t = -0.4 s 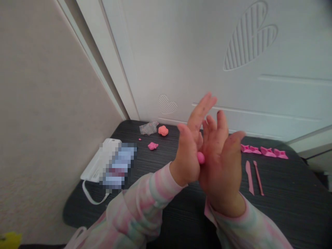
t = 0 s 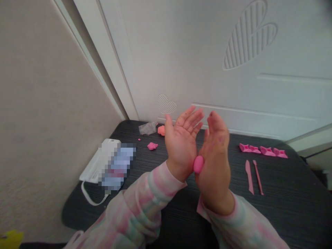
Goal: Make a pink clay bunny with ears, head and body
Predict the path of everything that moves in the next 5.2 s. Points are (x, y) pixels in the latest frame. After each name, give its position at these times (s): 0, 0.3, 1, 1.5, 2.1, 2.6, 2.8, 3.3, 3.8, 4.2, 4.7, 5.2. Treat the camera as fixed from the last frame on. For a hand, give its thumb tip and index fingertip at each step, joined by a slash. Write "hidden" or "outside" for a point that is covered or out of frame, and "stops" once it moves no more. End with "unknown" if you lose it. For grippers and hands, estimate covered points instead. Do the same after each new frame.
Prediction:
pink clay body piece: (199, 165) (203, 163) (184, 143) (193, 177) (191, 181) (192, 177) (191, 180) (192, 181) (194, 184) (198, 178) (196, 185) (198, 190)
small pink clay lump: (152, 146) (152, 146) (152, 146) (152, 146) (152, 146) (152, 146) (152, 146) (152, 146) (172, 152) (199, 177) (198, 184) (194, 185)
left hand: (166, 115)/(195, 110) (178, 121)/(200, 124) (145, 106)/(182, 114) (143, 101)/(183, 109) (141, 98)/(181, 108) (187, 156)/(188, 162) (192, 176)/(191, 175) (188, 178)/(188, 176) (167, 155)/(167, 149) (188, 182)/(191, 183) (189, 192)/(190, 190) (189, 192)/(190, 189)
right hand: (217, 135)/(211, 116) (237, 136)/(224, 122) (183, 151)/(182, 138) (190, 185)/(194, 179) (193, 188)/(193, 180) (192, 185)/(192, 176) (193, 188)/(189, 177) (192, 188)/(189, 179) (196, 191)/(189, 182) (196, 185)/(192, 173) (192, 195)/(193, 185) (191, 192)/(190, 191)

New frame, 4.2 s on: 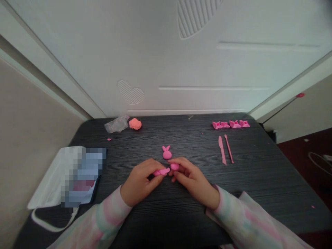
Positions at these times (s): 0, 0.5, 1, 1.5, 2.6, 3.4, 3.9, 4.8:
pink clay body piece: (174, 167) (173, 174) (175, 179) (179, 180) (180, 178) (192, 169) (188, 182) (184, 164)
small pink clay lump: (162, 172) (164, 180) (165, 181) (163, 182) (163, 179) (134, 157) (126, 144) (129, 145)
left hand: (163, 174)/(167, 174) (167, 183)/(168, 181) (167, 183)/(168, 180) (169, 186)/(168, 186) (172, 181)/(170, 184) (137, 149)/(137, 156) (130, 143)/(130, 140) (133, 147)/(130, 136)
right hand: (173, 175)/(168, 163) (168, 186)/(169, 176) (168, 183)/(168, 182) (171, 183)/(171, 185) (169, 183)/(168, 182) (184, 169)/(181, 175) (180, 166)/(186, 187) (181, 165)/(181, 162)

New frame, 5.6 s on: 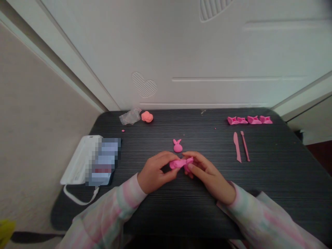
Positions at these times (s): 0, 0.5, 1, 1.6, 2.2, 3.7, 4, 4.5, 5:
pink clay body piece: (189, 163) (190, 170) (197, 158) (192, 169) (193, 170) (192, 174) (196, 174) (213, 157) (201, 173)
small pink clay lump: (176, 164) (177, 172) (176, 167) (177, 168) (177, 168) (172, 172) (173, 174) (158, 155) (141, 136)
left hand: (177, 169)/(181, 163) (181, 174)/(183, 175) (179, 172)/(180, 173) (185, 173)/(182, 172) (182, 170)/(180, 170) (184, 170)/(178, 181) (186, 177)/(176, 188) (169, 153)/(170, 157) (145, 132)/(146, 137)
right hand: (186, 164)/(182, 156) (183, 172)/(184, 172) (193, 158)/(195, 158) (184, 169)/(184, 171) (188, 172)/(185, 172) (184, 176)/(181, 174) (189, 173)/(186, 173) (205, 152)/(202, 156) (194, 158)/(194, 174)

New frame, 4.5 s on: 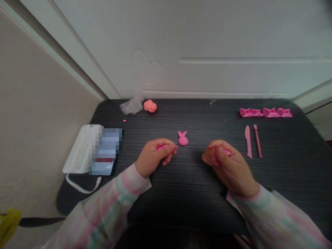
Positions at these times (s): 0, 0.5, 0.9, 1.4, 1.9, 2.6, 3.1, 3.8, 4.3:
pink clay body piece: (226, 152) (210, 168) (214, 168) (214, 160) (199, 162) (190, 154) (186, 155) (188, 154) (189, 154)
small pink clay lump: (162, 147) (144, 126) (146, 124) (144, 122) (147, 121) stops
left hand: (175, 146)/(176, 150) (148, 123)/(149, 127) (152, 124)/(148, 119) (151, 123)/(148, 115) (206, 168)/(199, 161) (190, 153)/(195, 149) (193, 159)/(193, 153) (195, 165)/(196, 159) (197, 164)/(198, 162)
right hand: (217, 147)/(212, 150) (203, 152)/(201, 169) (204, 149)/(211, 168) (213, 138)/(211, 156) (202, 147)/(188, 142) (195, 160)/(189, 144) (183, 166)/(182, 150) (187, 163)/(187, 147) (192, 155)/(188, 149)

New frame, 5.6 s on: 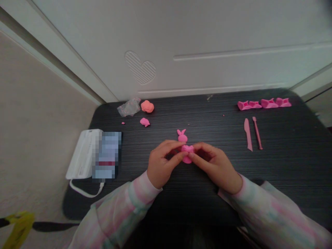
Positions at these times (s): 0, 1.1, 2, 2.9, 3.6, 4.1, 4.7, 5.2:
left hand: (187, 154)/(186, 143) (188, 154)/(188, 149) (188, 154)/(190, 149) (186, 151)/(189, 151) (190, 156)/(189, 156) (189, 154)/(188, 149) (190, 169)/(186, 149) (192, 171)/(188, 152)
right hand: (188, 155)/(186, 153) (193, 154)/(193, 142) (188, 156)/(185, 152) (189, 154)/(188, 151) (193, 150)/(190, 149) (190, 152)/(192, 153) (195, 167)/(189, 152) (194, 169)/(189, 152)

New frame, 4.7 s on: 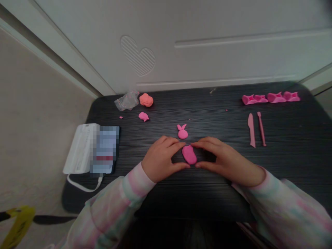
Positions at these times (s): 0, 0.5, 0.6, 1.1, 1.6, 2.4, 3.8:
pink clay body piece: (189, 154) (190, 155) (190, 154) (189, 154) (189, 154) (191, 153) (188, 142)
left hand: (190, 165)/(186, 145) (192, 167)/(188, 148) (191, 165)/(188, 148) (191, 165)/(189, 147) (190, 164)/(187, 145) (189, 160)/(192, 147) (184, 145)/(181, 139)
right hand: (195, 163)/(189, 147) (194, 165)/(189, 147) (194, 164)/(189, 146) (194, 162)/(189, 147) (193, 164)/(189, 147) (192, 161)/(190, 151) (193, 150)/(191, 140)

